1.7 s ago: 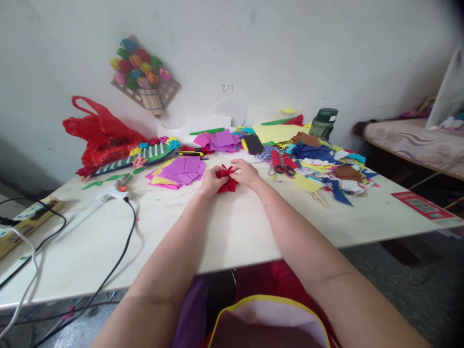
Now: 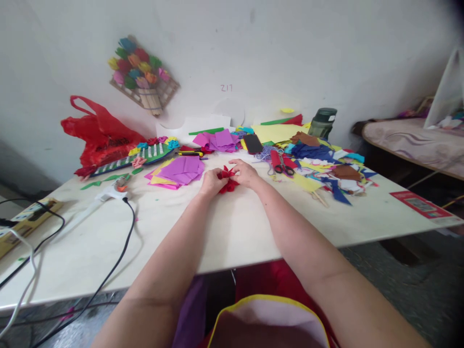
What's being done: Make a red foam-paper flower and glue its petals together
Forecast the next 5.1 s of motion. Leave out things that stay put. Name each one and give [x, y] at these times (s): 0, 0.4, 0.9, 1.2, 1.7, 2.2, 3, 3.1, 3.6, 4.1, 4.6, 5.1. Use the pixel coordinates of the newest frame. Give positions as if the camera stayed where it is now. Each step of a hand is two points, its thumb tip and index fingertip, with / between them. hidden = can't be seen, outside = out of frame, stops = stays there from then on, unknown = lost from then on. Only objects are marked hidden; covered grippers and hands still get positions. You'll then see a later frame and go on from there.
right hand: [232, 177]/[230, 179] [232, 176]/[231, 179] [228, 174]/[221, 175] [232, 174]/[227, 176] [231, 177]/[229, 179] [231, 176]/[229, 177] [231, 177]/[228, 177] [231, 177]/[228, 178] [230, 175]/[227, 179] [228, 175]/[223, 175] [232, 173]/[230, 174] [235, 176]/[237, 176]

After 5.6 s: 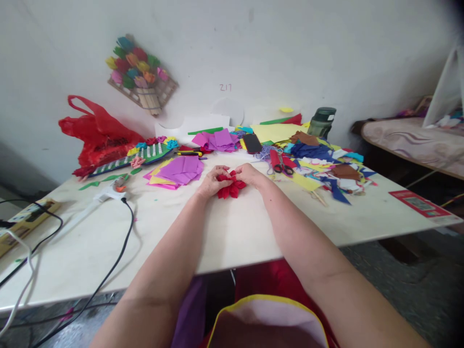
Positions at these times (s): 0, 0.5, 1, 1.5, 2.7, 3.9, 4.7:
red foam-paper flower: [231, 185] [232, 186] [233, 186] [233, 185] [233, 183] [234, 184] [232, 175]
left hand: [232, 182]/[229, 179] [235, 181]/[230, 180] [236, 179]/[232, 181] [235, 179]/[232, 180] [234, 176]/[231, 180] [234, 179]/[233, 183] [232, 176]/[224, 166]
right hand: [232, 181]/[235, 180] [233, 182]/[235, 181] [234, 181]/[235, 181] [232, 181]/[232, 181] [234, 177]/[235, 178] [231, 178]/[237, 179] [231, 169]/[238, 173]

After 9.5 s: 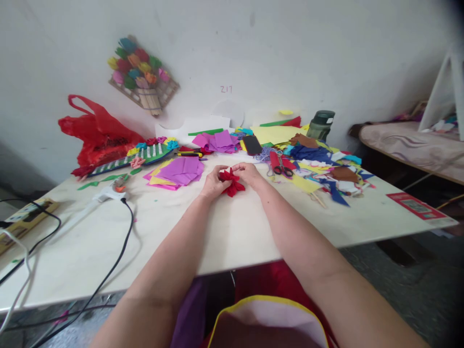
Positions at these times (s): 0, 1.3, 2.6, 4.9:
left hand: [230, 183]/[228, 169] [231, 183]/[228, 169] [230, 183]/[230, 170] [226, 174]/[222, 180]

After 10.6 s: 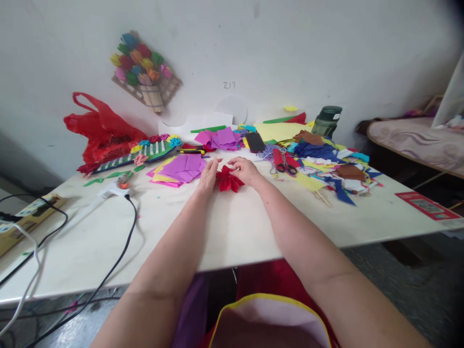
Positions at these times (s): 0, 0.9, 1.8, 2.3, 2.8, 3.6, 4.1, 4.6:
left hand: [220, 158]/[223, 164] [231, 177]/[230, 174] [231, 178]/[228, 174] [230, 179]/[228, 175] [231, 181]/[229, 175] [230, 179]/[229, 177] [233, 181]/[232, 176] [235, 181]/[230, 177]

